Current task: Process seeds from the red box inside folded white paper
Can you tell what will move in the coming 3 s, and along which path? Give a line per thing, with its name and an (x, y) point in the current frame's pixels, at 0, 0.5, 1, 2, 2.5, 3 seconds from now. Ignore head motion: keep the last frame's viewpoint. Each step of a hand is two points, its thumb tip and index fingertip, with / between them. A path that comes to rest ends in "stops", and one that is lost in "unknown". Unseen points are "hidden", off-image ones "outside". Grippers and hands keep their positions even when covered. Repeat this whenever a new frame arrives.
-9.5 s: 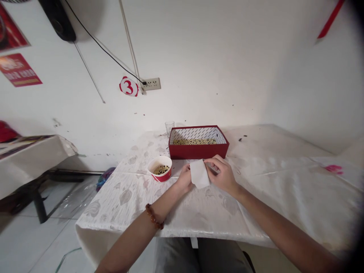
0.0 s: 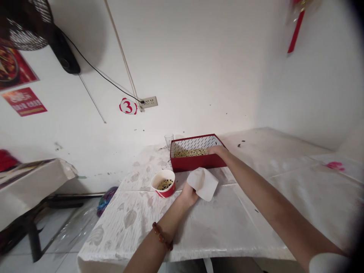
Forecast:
white paper napkin: hidden (202, 181) (196, 173) (198, 180) stops
right hand: (207, 158)/(209, 156) (204, 142)/(206, 145) (206, 169)/(204, 168) (205, 171)/(201, 170) stops

